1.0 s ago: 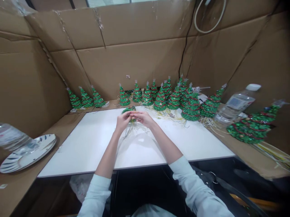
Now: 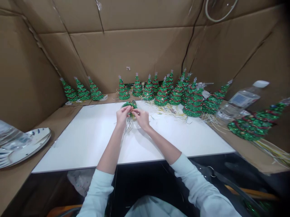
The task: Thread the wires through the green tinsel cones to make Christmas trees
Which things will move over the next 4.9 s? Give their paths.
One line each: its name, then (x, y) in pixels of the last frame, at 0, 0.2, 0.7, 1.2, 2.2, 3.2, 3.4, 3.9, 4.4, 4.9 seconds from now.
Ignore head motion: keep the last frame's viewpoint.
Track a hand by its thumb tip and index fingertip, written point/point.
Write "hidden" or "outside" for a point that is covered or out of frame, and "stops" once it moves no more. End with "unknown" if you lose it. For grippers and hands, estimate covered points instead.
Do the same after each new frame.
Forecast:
left hand: (131, 107)/(131, 106) (131, 107)/(131, 106) (131, 107)/(130, 106) (126, 104)/(125, 106) (122, 103)/(122, 104) (132, 108)/(131, 107) (132, 108)/(131, 108) (132, 108)/(132, 108) (126, 105)/(125, 107) (126, 105)/(126, 105)
right hand: (133, 111)/(131, 111) (133, 112)/(131, 113) (133, 114)/(130, 114) (134, 112)/(131, 113) (127, 122)/(126, 123) (133, 111)/(131, 112) (133, 111)/(131, 112) (133, 111)/(131, 112) (131, 116)/(129, 117) (132, 125)/(130, 126)

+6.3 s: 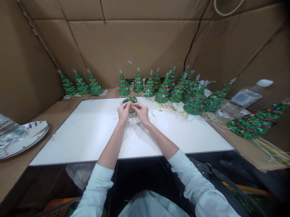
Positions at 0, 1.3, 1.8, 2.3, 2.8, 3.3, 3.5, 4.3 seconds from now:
left hand: (132, 102)/(132, 102) (127, 101)/(128, 101) (125, 100)/(125, 101) (132, 102)/(132, 103) (132, 103)/(132, 104) (130, 102)/(130, 102) (128, 101)/(128, 101) (132, 102)/(133, 102)
right hand: (132, 105)/(131, 105) (133, 118)/(130, 119) (132, 113)/(130, 113) (132, 108)/(133, 109) (132, 109)/(132, 110) (129, 122)/(128, 123) (133, 120)/(132, 122) (133, 106)/(132, 107)

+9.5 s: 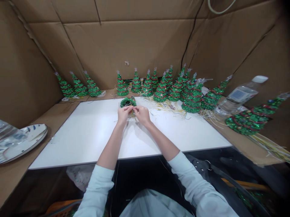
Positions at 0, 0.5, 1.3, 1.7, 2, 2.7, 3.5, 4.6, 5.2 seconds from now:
right hand: (134, 109)/(132, 110) (130, 109)/(129, 104) (131, 106)/(132, 102) (134, 104)/(134, 105) (140, 100)/(138, 101) (133, 110)/(131, 103) (132, 111)/(132, 102) (134, 111)/(131, 104) (134, 111)/(132, 105)

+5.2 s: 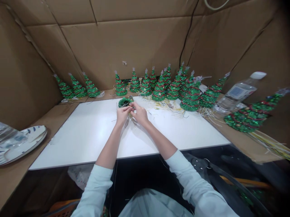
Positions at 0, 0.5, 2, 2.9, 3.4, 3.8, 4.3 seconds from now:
left hand: (133, 108)/(133, 107) (133, 108)/(133, 108) (122, 102)/(123, 103) (118, 102)/(118, 102) (117, 101)/(117, 102) (119, 101)/(120, 102) (120, 101)/(122, 103)
right hand: (132, 111)/(129, 105) (132, 111)/(130, 105) (144, 107)/(146, 101) (136, 108)/(134, 107) (139, 105)/(139, 104) (134, 108)/(131, 111) (131, 111)/(129, 111)

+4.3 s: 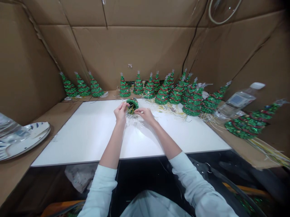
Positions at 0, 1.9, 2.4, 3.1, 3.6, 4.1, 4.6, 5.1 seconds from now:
left hand: (127, 102)/(128, 103) (128, 104)/(129, 106) (128, 104)/(130, 106) (132, 106)/(131, 105) (133, 106)/(132, 105) (134, 106)/(133, 106) (134, 104)/(133, 104) (135, 104)/(134, 103)
right hand: (136, 112)/(134, 112) (133, 113)/(131, 113) (139, 105)/(139, 105) (132, 106)/(131, 107) (133, 107)/(130, 107) (134, 107)/(136, 106) (135, 117)/(133, 120) (133, 115)/(131, 117)

